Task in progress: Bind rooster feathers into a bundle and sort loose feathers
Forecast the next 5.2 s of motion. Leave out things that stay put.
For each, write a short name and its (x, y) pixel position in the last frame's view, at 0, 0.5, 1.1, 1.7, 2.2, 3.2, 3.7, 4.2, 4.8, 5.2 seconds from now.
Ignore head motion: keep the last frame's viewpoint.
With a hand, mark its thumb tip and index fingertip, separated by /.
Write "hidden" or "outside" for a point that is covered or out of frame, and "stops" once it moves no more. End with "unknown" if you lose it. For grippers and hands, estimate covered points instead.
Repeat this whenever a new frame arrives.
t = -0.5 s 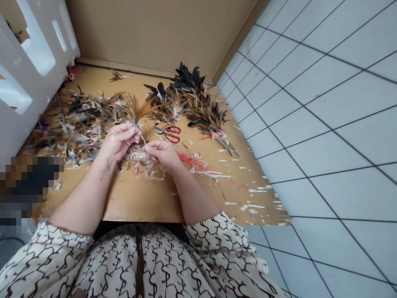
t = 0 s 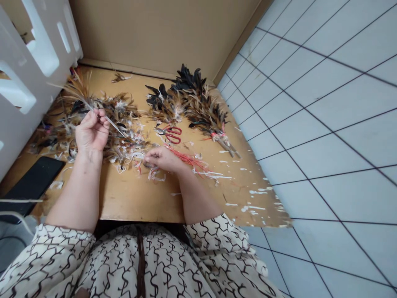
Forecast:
small bundle of brown rooster feathers: (89, 101) (91, 102) (99, 102) (98, 102) (98, 102) (104, 102) (100, 102) (131, 112) (145, 121) (142, 120)
red-handled scissors: (169, 133) (168, 131) (169, 136) (164, 136) (143, 156) (144, 149) (155, 146) (179, 137) (183, 141) (183, 141)
left hand: (96, 114)/(95, 110) (101, 109)/(99, 113) (107, 108)/(106, 116) (109, 108)/(106, 116) (108, 107)/(106, 114) (115, 111)/(111, 117) (112, 110)/(108, 115) (135, 125)/(132, 126) (148, 133)/(146, 133) (145, 130)/(142, 131)
right hand: (144, 159)/(146, 165) (168, 137)/(162, 135) (170, 140)/(174, 137) (162, 126)/(153, 144) (141, 145)/(136, 163) (142, 141)/(138, 155) (147, 135)/(148, 150) (181, 140)/(182, 140) (145, 142)/(145, 147) (146, 146)/(145, 146)

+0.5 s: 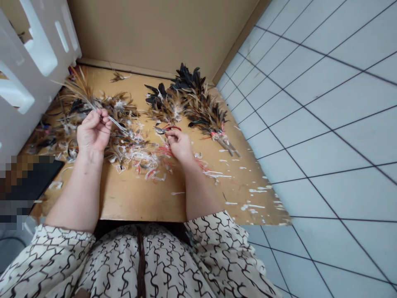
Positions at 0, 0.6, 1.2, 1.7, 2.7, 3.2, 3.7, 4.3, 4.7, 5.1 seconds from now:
small bundle of brown rooster feathers: (90, 101) (97, 102) (97, 102) (96, 101) (102, 102) (98, 101) (130, 112) (144, 120) (141, 120) (153, 128)
red-handled scissors: (167, 131) (169, 135) (163, 135) (143, 156) (143, 148) (154, 145) (179, 136) (182, 140) stops
left hand: (100, 108)/(98, 112) (106, 108)/(105, 116) (107, 108)/(105, 115) (107, 106)/(105, 114) (113, 111)/(110, 116) (111, 109)/(107, 114) (134, 124)/(131, 126) (147, 132)/(145, 132) (144, 130)/(141, 130) (153, 137)/(149, 138)
right hand: (167, 136)/(161, 134) (169, 139)/(173, 137) (162, 126)/(153, 143) (140, 144)/(136, 163) (141, 140)/(138, 154) (146, 135)/(147, 150) (181, 139)/(181, 140) (144, 141)/(144, 146) (146, 145)/(145, 145) (146, 143)/(146, 148)

